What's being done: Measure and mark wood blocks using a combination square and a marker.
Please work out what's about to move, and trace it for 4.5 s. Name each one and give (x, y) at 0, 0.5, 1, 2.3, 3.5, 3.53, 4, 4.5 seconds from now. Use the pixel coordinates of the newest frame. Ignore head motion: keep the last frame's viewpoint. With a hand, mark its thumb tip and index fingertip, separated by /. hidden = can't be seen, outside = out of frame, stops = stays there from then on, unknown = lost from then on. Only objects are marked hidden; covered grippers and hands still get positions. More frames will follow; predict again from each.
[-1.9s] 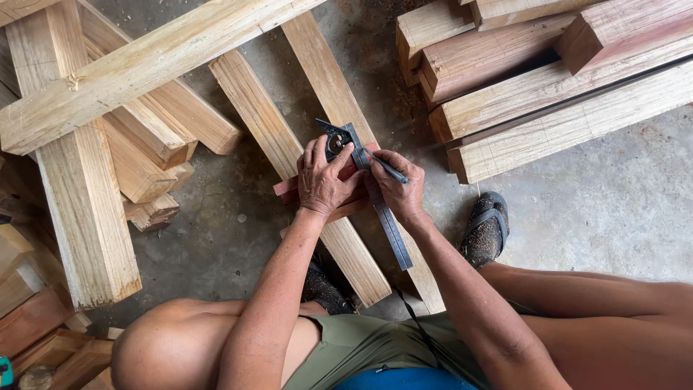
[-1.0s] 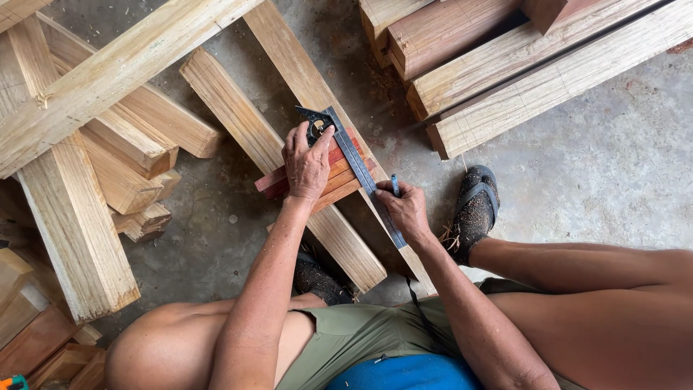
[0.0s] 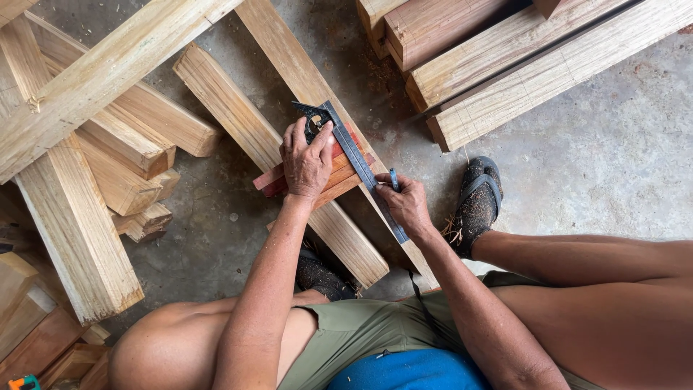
metal combination square: (342, 134) (340, 138) (342, 139) (328, 104) (297, 158) (296, 159) (303, 157) (297, 159)
blue-grey marker: (394, 181) (398, 148) (372, 148) (423, 171) (335, 110) stops
left hand: (333, 139)/(332, 125) (350, 150)/(329, 127) (345, 152)/(331, 127) (287, 121)/(266, 66) (286, 137)/(280, 134) (286, 138)/(279, 134) (296, 138)/(295, 122) (292, 138)/(289, 125)
right hand: (378, 186)/(376, 178) (374, 135)/(372, 137) (356, 143)/(352, 135) (398, 192)/(399, 191) (325, 126)/(323, 102) (325, 123)/(323, 101) (333, 124)/(324, 108) (326, 125)/(318, 109)

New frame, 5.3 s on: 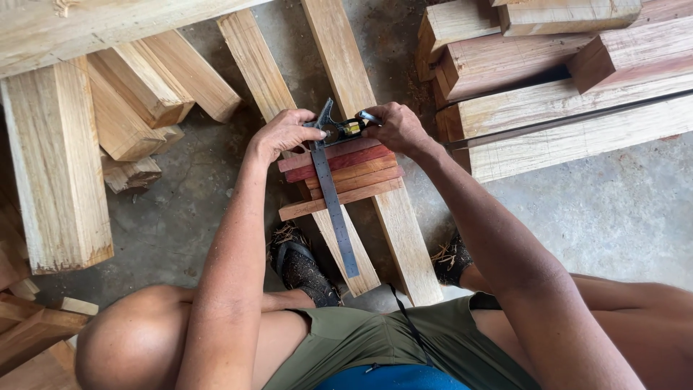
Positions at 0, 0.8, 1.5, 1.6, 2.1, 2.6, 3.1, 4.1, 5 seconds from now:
blue-grey marker: (369, 118) (372, 177) (364, 206) (364, 205) (365, 204) (366, 204) (367, 203) (378, 201) (314, 197)
right hand: (364, 133)/(359, 116) (357, 182)/(361, 182) (342, 212)/(341, 210) (343, 211)/(342, 210) (344, 207)/(344, 209) (345, 206)/(345, 208) (346, 207)/(345, 207) (361, 192)/(364, 200) (306, 188)/(298, 169)

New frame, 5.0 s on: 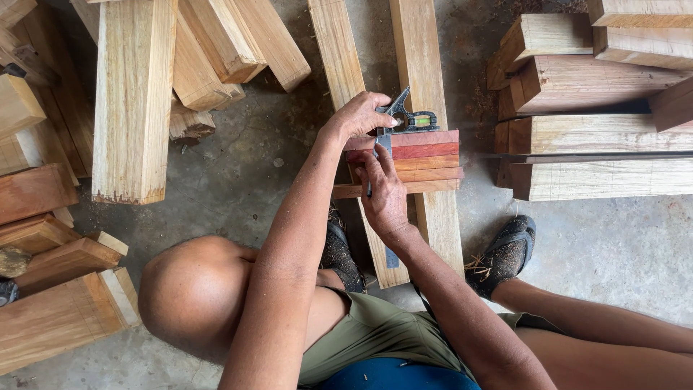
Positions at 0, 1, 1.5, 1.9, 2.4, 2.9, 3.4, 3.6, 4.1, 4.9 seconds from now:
blue-grey marker: (369, 182) (415, 214) (406, 209) (405, 206) (435, 208) (368, 226) (365, 180) (365, 175) stops
left hand: (394, 125)/(394, 117) (391, 125)/(393, 118) (386, 124)/(387, 116) (384, 123)/(385, 118) stops
right hand: (363, 172)/(360, 151) (402, 202)/(405, 201) (386, 208)/(385, 204) (384, 204)/(382, 198) (423, 192)/(415, 191) (363, 233)/(358, 216) (357, 193)/(356, 173) (354, 178)/(355, 161) stops

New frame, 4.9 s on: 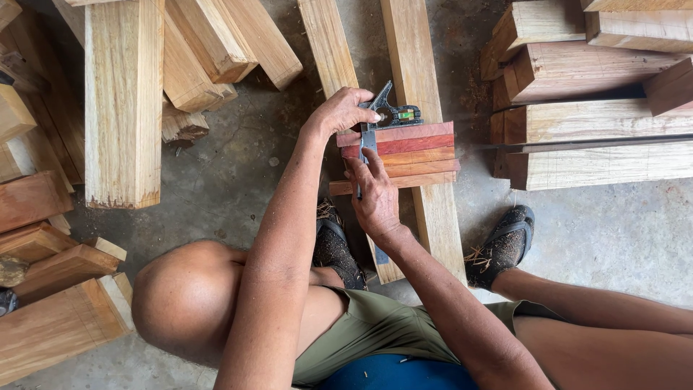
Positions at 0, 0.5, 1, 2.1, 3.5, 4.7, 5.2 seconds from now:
metal combination square: (368, 138) (379, 116) (526, 105) (571, 73) (385, 170) (400, 159) (399, 158)
blue-grey marker: (361, 170) (448, 169) (556, 173) (593, 140) (396, 217) (417, 196) (416, 187)
long orange-brown wood block: (401, 182) (401, 182) (401, 182) (371, 183) (276, 200) stops
left hand: (376, 119)/(375, 112) (387, 91)/(389, 86) (510, 114)/(521, 77) (320, 206)/(305, 178) (192, 178)/(189, 160) (383, 180)/(398, 147) (384, 178)/(395, 145)
right hand: (350, 173)/(350, 158) (433, 150)/(430, 145) (520, 145)/(535, 118) (558, 125)/(558, 119) (381, 209)/(376, 211) (410, 188)/(411, 188) (408, 181)/(404, 177)

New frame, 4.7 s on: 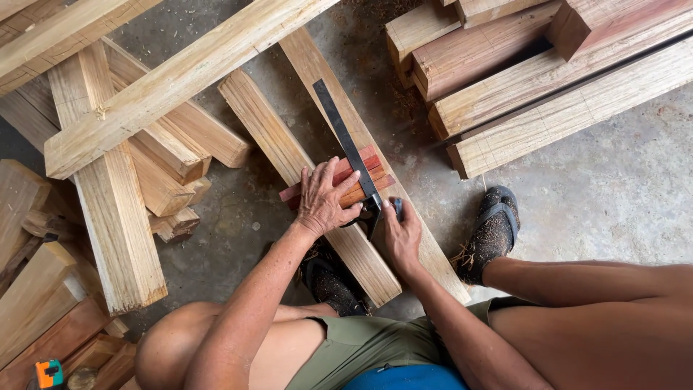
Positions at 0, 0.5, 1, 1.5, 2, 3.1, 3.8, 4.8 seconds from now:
blue-grey marker: (397, 208) (393, 200) (397, 200) (400, 198) (399, 197) (393, 181) (400, 201) (403, 199)
right hand: (385, 204)/(390, 203) (383, 199)/(380, 196) (383, 198)/(380, 195) (384, 197)/(380, 193) (383, 197)/(379, 194) (382, 182)/(380, 172) (382, 198)/(379, 196) (386, 195)/(382, 191)

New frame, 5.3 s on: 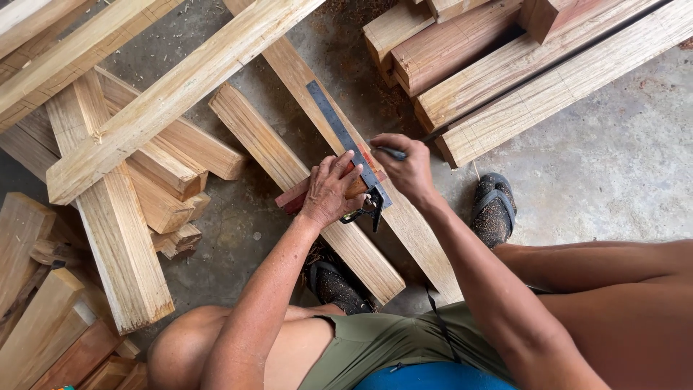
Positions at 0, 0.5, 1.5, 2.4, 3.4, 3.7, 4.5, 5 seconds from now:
metal combination square: (368, 175) (370, 176) (366, 176) (323, 197) (332, 207) (320, 194) (317, 183) (317, 182)
blue-grey marker: (391, 153) (388, 164) (403, 205) (352, 222) (371, 210) (371, 210) (379, 206) (381, 203)
left hand: (364, 197)/(360, 167) (363, 198)/(361, 167) (361, 197)/(359, 167) (325, 182)/(329, 183) (330, 200)/(324, 208) (370, 220)/(347, 179) (372, 208)/(352, 171) (373, 207)/(351, 168)
right hand: (374, 149)/(374, 141) (375, 167)/(370, 156) (388, 193)/(382, 191) (340, 228)/(339, 209) (375, 222)/(362, 201) (377, 219)/(362, 201) (377, 215)/(363, 193) (381, 212)/(363, 193)

